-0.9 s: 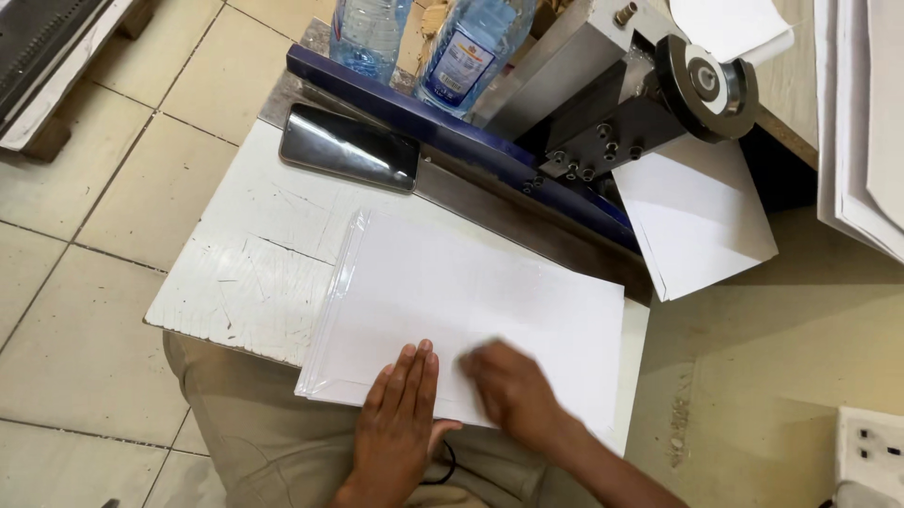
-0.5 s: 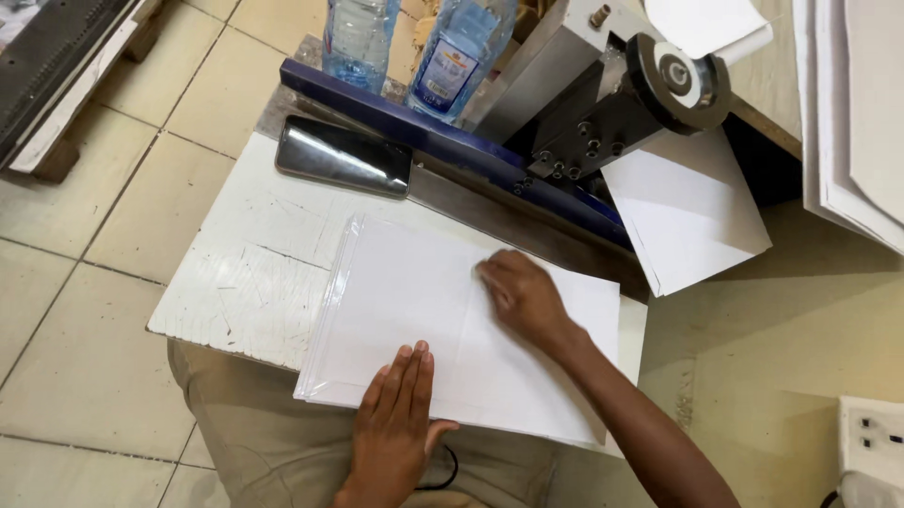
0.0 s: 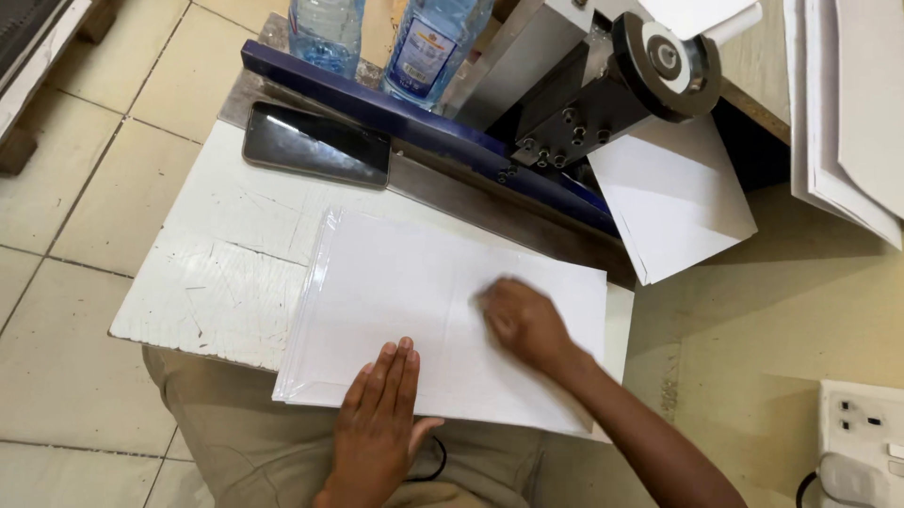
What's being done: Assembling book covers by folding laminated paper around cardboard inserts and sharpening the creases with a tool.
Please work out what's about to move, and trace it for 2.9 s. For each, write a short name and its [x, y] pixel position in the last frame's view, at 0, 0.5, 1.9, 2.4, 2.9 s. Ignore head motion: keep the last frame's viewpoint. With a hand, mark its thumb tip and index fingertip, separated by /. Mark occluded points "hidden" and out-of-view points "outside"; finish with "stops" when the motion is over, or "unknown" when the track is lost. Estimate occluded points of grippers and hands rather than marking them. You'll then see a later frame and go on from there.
small grey creasing tool: [480, 301] [479, 345] [512, 278] [507, 378] [509, 377]
right hand: [484, 304]/[473, 301] [484, 343]/[479, 345] [519, 287]/[508, 276] [505, 387]/[500, 376] [523, 379]/[527, 390]

